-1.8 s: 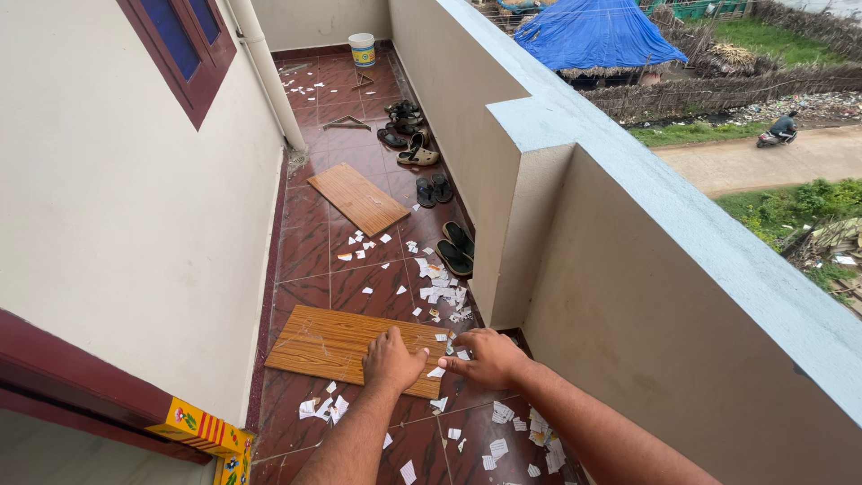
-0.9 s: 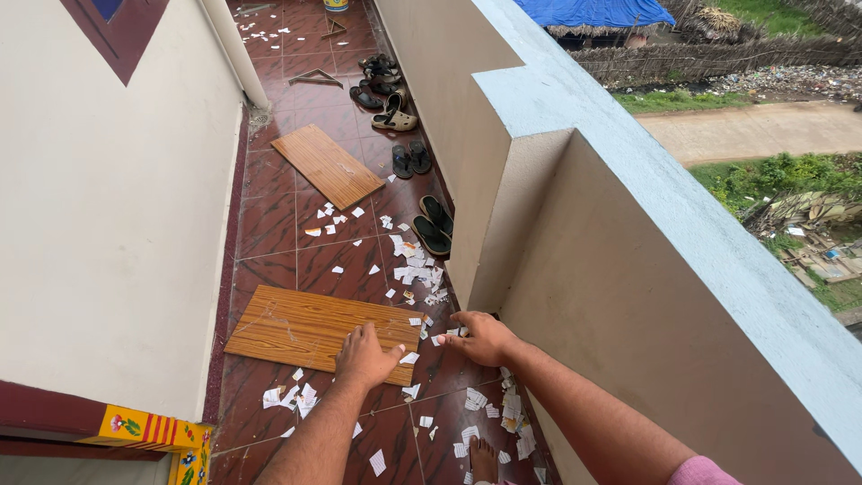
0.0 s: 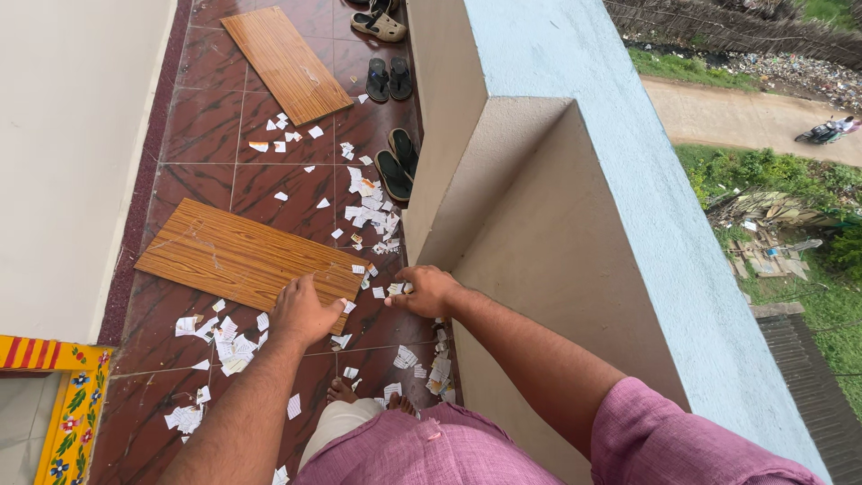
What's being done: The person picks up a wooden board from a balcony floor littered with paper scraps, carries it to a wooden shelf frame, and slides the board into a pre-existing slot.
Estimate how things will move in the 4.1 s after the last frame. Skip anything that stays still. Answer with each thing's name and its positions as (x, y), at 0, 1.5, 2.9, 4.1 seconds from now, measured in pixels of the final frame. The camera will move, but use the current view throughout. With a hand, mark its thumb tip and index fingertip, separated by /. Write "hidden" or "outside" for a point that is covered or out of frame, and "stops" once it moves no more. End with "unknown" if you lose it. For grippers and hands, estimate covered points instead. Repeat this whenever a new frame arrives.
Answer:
left hand: (343, 304)/(306, 273) (336, 318)/(299, 310) (384, 321)/(354, 335) (378, 312)/(360, 327)
right hand: (388, 303)/(400, 277) (378, 294)/(378, 272) (421, 282)/(419, 263) (409, 282)/(409, 269)

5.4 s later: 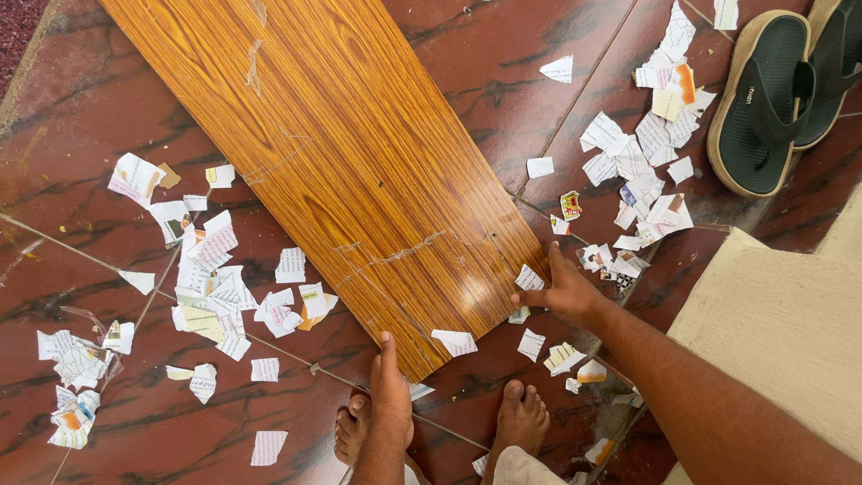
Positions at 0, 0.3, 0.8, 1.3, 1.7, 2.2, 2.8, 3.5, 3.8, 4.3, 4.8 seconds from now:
left hand: (383, 332)/(392, 345) (365, 341)/(388, 348) (320, 432)/(346, 434) outside outside outside outside unknown
right hand: (515, 299)/(559, 245) (539, 258)/(535, 269) (552, 317)/(552, 335) (569, 433)/(570, 467) outside outside outside unknown

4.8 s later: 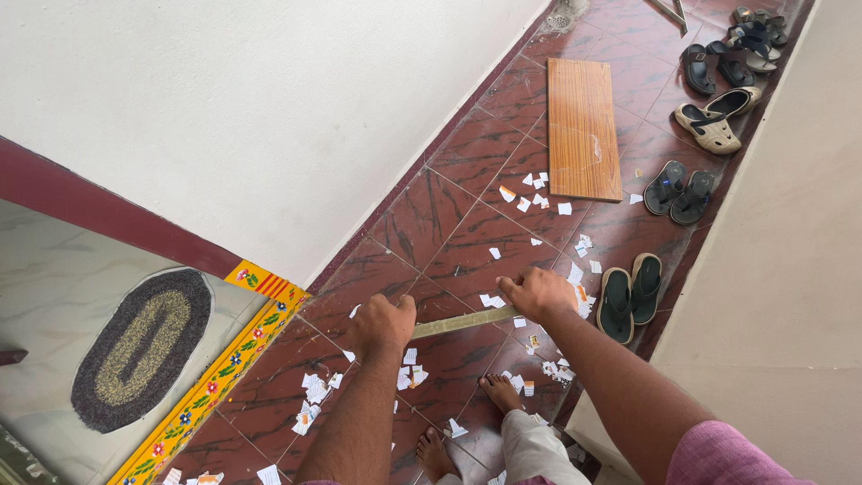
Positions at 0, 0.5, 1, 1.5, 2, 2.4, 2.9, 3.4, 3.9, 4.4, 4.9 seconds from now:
left hand: (404, 299)/(383, 314) (433, 288)/(412, 312) (412, 322)/(400, 321) (411, 316)/(396, 316) (435, 323)/(420, 328) (456, 337)/(433, 325) (470, 335)/(439, 339) (424, 327)/(399, 326) (358, 305)/(314, 292) (297, 322)/(262, 303) (222, 353)/(250, 348)
right hand: (500, 281)/(519, 291) (507, 285)/(534, 288) (552, 306)/(550, 268) (551, 305)/(552, 292) (561, 281)/(563, 275) (563, 264)/(564, 261) (563, 274)/(564, 265) (540, 237)/(531, 232) (537, 156)/(510, 166) (518, 102)/(490, 127) (494, 78)/(451, 93)

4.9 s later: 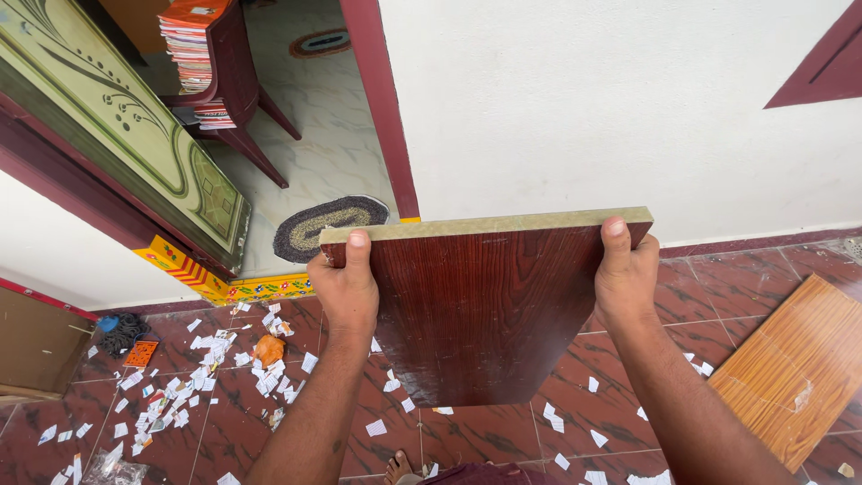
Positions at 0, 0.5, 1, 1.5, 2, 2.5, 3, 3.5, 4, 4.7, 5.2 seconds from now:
left hand: (358, 234)/(367, 248) (243, 280)/(292, 289) (156, 340)/(211, 298) (100, 380)/(180, 383) (17, 463)/(110, 469) outside outside outside outside outside outside
right hand: (617, 229)/(601, 222) (534, 230)/(526, 237) (487, 236)/(490, 237) (418, 218)/(404, 228) (328, 235)/(327, 240) (250, 257)/(243, 255) (229, 252)/(226, 260) (166, 274)/(187, 294) (57, 332)/(70, 343) outside outside

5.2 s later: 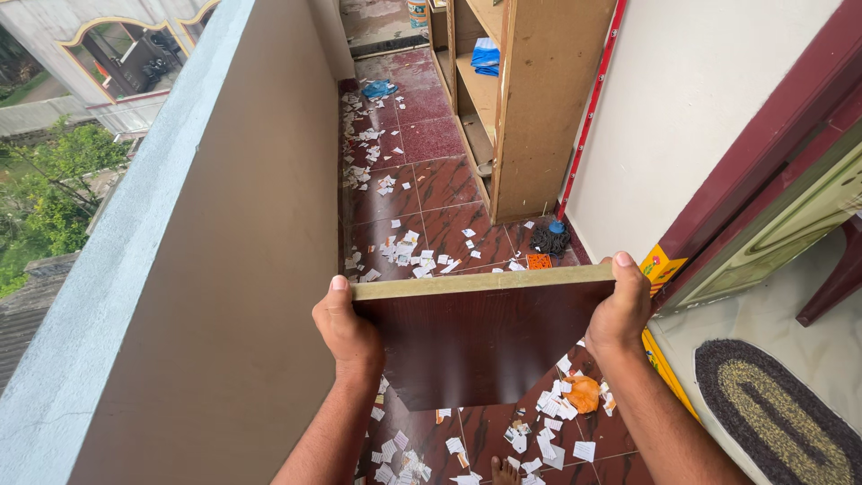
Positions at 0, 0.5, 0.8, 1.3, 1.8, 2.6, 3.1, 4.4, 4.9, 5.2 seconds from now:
left hand: (335, 279)/(356, 308) (334, 276)/(366, 294) (340, 249)/(356, 282) (312, 219)/(328, 249) (302, 131)/(315, 162) (319, 78)/(324, 107) (343, 51)/(344, 81) (383, 24)/(373, 41) (378, 22)/(368, 38) (375, 34)/(369, 50)
right hand: (628, 259)/(604, 266) (617, 233)/(609, 259) (612, 236)/(592, 240) (551, 204)/(536, 211) (520, 137)/(507, 151) (502, 95)/(494, 107) (508, 72)/(498, 86) (439, 35)/(421, 82) (437, 23)/(413, 66) (426, 38)/(412, 67)

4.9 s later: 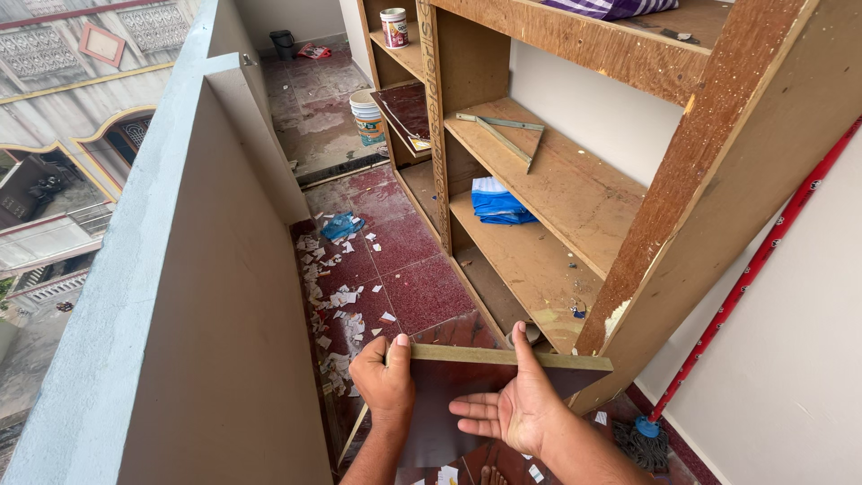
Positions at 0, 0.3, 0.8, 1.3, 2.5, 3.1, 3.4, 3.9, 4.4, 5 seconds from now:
wooden laminate board: (455, 395) (455, 395) (455, 395) (455, 395) (389, 268) (375, 241) (378, 213) (359, 163) (348, 116) (325, 72)
left hand: (401, 335)/(387, 369) (399, 357)/(395, 389) (363, 379)/(368, 407) (289, 330)/(318, 344) (335, 305)/(355, 298) (310, 260)/(331, 260) (313, 226)/(333, 227) (300, 166)/(321, 170) (301, 133)/(321, 141) (281, 103)/(298, 113)
right hand: (526, 323)/(475, 374) (504, 343)/(476, 377) (467, 347)/(443, 378) (407, 292)/(395, 312) (441, 272)/(443, 268) (449, 268)/(447, 252) (438, 253)/(439, 241) (392, 210)/(406, 206) (375, 160)/(387, 164) (329, 94)/(329, 101)

